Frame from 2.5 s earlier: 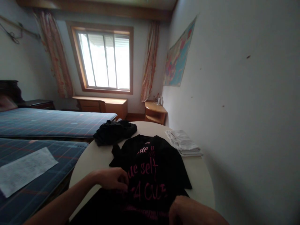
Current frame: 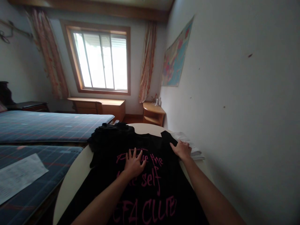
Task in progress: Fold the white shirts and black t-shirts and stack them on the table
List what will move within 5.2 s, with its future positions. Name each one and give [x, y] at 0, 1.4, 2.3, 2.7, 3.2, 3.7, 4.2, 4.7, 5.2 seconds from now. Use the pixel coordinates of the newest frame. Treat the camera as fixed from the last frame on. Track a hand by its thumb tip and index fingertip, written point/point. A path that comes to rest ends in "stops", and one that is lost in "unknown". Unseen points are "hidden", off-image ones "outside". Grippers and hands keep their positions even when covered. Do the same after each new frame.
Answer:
black t-shirt with pink lettering: [143, 185] [147, 178] [145, 182] [144, 183] [144, 183] stops
right hand: [172, 143]/[179, 142] [152, 140]/[154, 137] [189, 142]/[193, 141] [193, 147]/[199, 146] [184, 132]/[185, 131] [162, 151]/[164, 151] [164, 165]/[163, 161] [158, 150]/[160, 145] [155, 144]/[160, 140]

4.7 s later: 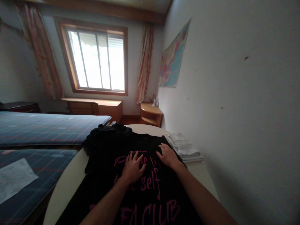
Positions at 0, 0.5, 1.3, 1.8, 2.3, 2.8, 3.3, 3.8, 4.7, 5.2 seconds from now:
black t-shirt with pink lettering: [142, 187] [141, 189] [141, 189] [141, 189] [141, 189] [140, 191] [140, 192] [140, 191] [132, 186] [131, 186]
right hand: [157, 152]/[158, 146] [154, 146]/[159, 142] [150, 151]/[150, 146] [183, 158]/[186, 165] [188, 170]/[187, 172] [183, 170]/[181, 163] [162, 177]/[158, 164] [159, 180]/[155, 166] [143, 145]/[144, 141] [149, 139]/[150, 139]

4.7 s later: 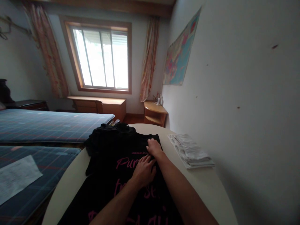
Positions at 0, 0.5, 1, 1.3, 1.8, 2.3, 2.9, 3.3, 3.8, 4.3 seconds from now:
black t-shirt with pink lettering: [135, 191] [134, 191] [135, 191] [134, 190] [135, 190] [135, 189] [136, 189] [136, 191] [136, 191] [141, 186]
left hand: [155, 167]/[158, 160] [152, 166]/[155, 158] [148, 163]/[150, 155] [148, 165]/[151, 155] [147, 164]/[149, 154] [148, 163]/[149, 153] [148, 163]/[149, 154] [146, 160]/[149, 155] [116, 142]/[118, 139] [121, 134]/[124, 129]
right hand: [147, 146]/[148, 142] [153, 140]/[154, 140] [151, 143]/[151, 139] [150, 140]/[150, 136] [150, 136]/[149, 135] [152, 139]/[150, 136] [151, 142]/[151, 138] [148, 150]/[148, 144] [159, 149]/[158, 144] [164, 145]/[160, 139]

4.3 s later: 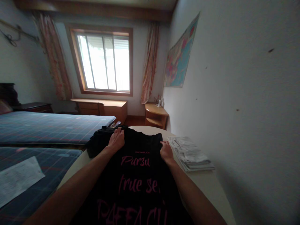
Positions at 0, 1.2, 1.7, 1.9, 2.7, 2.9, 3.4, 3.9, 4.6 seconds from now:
black t-shirt with pink lettering: [140, 189] [144, 190] [141, 201] [140, 200] [139, 189] [139, 189] [145, 195] [150, 199] [149, 197]
left hand: [121, 137]/[124, 131] [156, 191]/[158, 176] [152, 188]/[160, 174] [153, 187]/[159, 180] [152, 191]/[159, 180] [156, 207]/[170, 206] outside [148, 173]/[152, 166] [107, 133]/[107, 132]
right hand: [164, 147]/[160, 142] [180, 201]/[179, 193] outside/[164, 204] outside/[160, 213] [174, 170]/[177, 174] [172, 169]/[173, 170] [179, 171]/[176, 166] [170, 169]/[167, 163] [158, 168]/[158, 160]

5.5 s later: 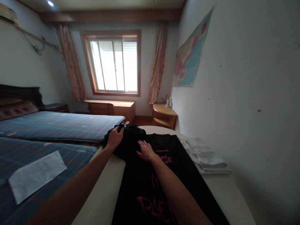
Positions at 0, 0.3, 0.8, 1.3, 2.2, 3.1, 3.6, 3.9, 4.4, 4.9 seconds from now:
left hand: [123, 128]/[123, 129] [130, 132]/[130, 132] [126, 156]/[130, 149] [129, 164]/[130, 154] [130, 161]/[132, 155] [130, 157]/[133, 157] [130, 160]/[133, 158] [130, 160]/[133, 158] [130, 160]/[133, 157] [133, 160]/[130, 158]
right hand: [136, 152]/[137, 141] [137, 144]/[135, 139] [141, 140]/[142, 143] [139, 136]/[139, 131] [144, 146]/[146, 140] [139, 140]/[137, 131] [140, 139]/[143, 135] [137, 139]/[138, 136] [138, 141]/[140, 139] [134, 145]/[137, 140]

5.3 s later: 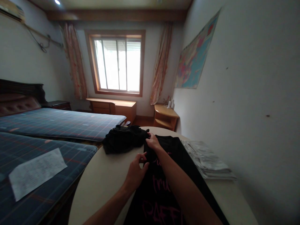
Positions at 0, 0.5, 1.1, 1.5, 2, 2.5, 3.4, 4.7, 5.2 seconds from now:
black t-shirt with pink lettering: [165, 192] [172, 196] [163, 185] [161, 179] [162, 183] [161, 177] [166, 187] [169, 186] [170, 186]
left hand: [148, 163]/[145, 161] [167, 185]/[163, 168] [159, 170]/[159, 158] [158, 163]/[158, 152] [156, 172]/[152, 159] [155, 168]/[151, 157] [140, 181]/[140, 169] outside/[158, 206] outside
right hand: [147, 139]/[147, 133] [160, 155]/[160, 148] [159, 154]/[162, 149] [160, 150]/[161, 146] [165, 170]/[170, 160] [166, 166]/[169, 158] outside/[196, 218] [165, 177]/[163, 172] [163, 173]/[160, 166]

